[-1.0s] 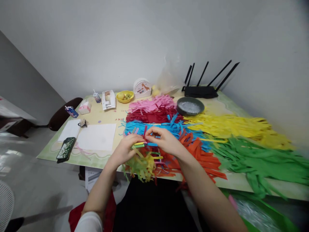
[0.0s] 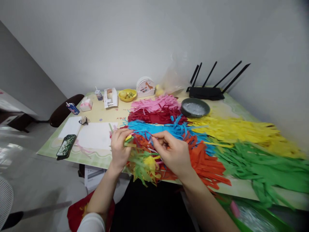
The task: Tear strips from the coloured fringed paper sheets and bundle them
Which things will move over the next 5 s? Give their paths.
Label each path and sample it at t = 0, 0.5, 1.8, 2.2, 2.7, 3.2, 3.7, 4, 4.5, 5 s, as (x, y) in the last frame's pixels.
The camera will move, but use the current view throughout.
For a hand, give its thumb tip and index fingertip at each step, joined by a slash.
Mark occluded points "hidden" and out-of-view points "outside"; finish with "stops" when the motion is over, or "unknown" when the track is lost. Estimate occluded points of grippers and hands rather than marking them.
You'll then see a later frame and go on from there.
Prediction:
white string with needle: (152, 137) (150, 138) (172, 128) (149, 130) (144, 137) (144, 137) (144, 137) (145, 137) (163, 132) (147, 139)
left hand: (132, 137)/(134, 132) (133, 139)/(136, 134) (140, 138)/(143, 135) (137, 133)/(134, 131) (136, 134)/(133, 137) (137, 134)/(133, 137) (137, 134)/(133, 137) (139, 134)/(135, 137) (144, 138)/(142, 139) (132, 132)/(129, 132)
right hand: (154, 139)/(152, 141) (152, 142)/(152, 145) (192, 116)/(192, 120) (151, 132)/(150, 131) (147, 141)/(142, 141) (148, 142)/(143, 141) (148, 141)/(143, 141) (148, 141)/(144, 141) (180, 121)/(181, 122) (154, 137)/(151, 136)

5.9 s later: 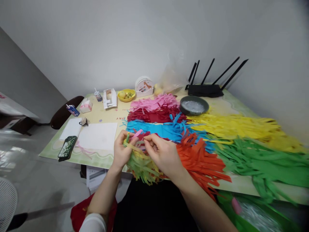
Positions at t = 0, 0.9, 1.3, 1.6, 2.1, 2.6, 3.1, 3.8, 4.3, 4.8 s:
white string with needle: (143, 140) (145, 141) (146, 142) (146, 141) (146, 139) (171, 125) (143, 141) (145, 141) (146, 138) (146, 136)
left hand: (137, 138)/(134, 138) (132, 142)/(137, 139) (133, 142)/(137, 138) (136, 143)/(142, 139) (143, 147)/(148, 143) (136, 134)/(138, 133) (136, 137)/(140, 136) (135, 140)/(139, 131) (135, 142)/(140, 132) (138, 142)/(143, 134)
right hand: (146, 142)/(144, 145) (148, 145)/(146, 147) (148, 145)/(147, 148) (147, 144)/(148, 147) (144, 139)/(147, 140) (193, 115)/(195, 117) (144, 143)/(143, 144) (147, 142)/(146, 145) (147, 140)/(146, 143) (146, 136)/(144, 131)

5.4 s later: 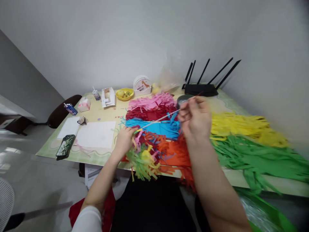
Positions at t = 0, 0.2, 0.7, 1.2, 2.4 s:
white string with needle: (167, 116) (192, 99) (132, 127) (128, 127) (136, 129)
left hand: (135, 134)/(138, 129) (129, 127)/(132, 121) (134, 130)/(137, 132) (134, 131)/(134, 136) (130, 127)/(130, 125)
right hand: (189, 100)/(192, 102) (228, 81)/(232, 83) (132, 127)/(130, 128) (127, 128)/(126, 129) (137, 130)/(136, 132)

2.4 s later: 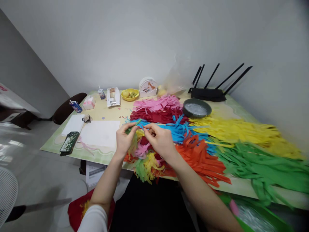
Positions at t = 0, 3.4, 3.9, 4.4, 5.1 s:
multicoloured bundle of paper strips: (146, 159) hidden hidden (147, 197) (178, 211)
white string with needle: (143, 129) hidden (156, 159) (169, 155) (135, 176)

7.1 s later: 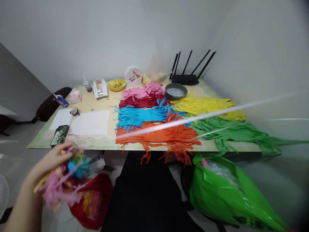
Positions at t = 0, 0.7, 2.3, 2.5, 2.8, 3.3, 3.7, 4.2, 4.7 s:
multicoloured bundle of paper strips: (63, 177) (106, 188) hidden (30, 176) (103, 143) (47, 140) (54, 147) (103, 146) (133, 186)
white string with needle: hidden hidden (97, 161) (120, 136) (82, 81) (125, 111) (99, 141) (120, 124) (141, 162)
left hand: (78, 152)/(79, 150) (121, 164)/(114, 171) unknown

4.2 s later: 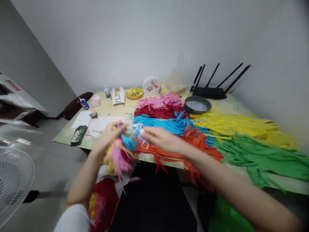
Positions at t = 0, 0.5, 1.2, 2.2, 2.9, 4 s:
multicoloured bundle of paper strips: (120, 151) (144, 199) (117, 131) (118, 121) (111, 107) (123, 127)
white string with needle: (138, 133) (154, 175) (145, 131) hidden hidden hidden
left hand: (127, 129)/(124, 133) (146, 199)/(148, 179) (121, 123)/(121, 120) (121, 106)/(123, 103) (133, 114)/(136, 114) (122, 118)/(121, 115)
right hand: (141, 141)/(150, 147) (148, 200)/(150, 202) (161, 139)/(170, 142) (146, 118)/(143, 101) (132, 99)/(135, 103) (118, 128)/(119, 120)

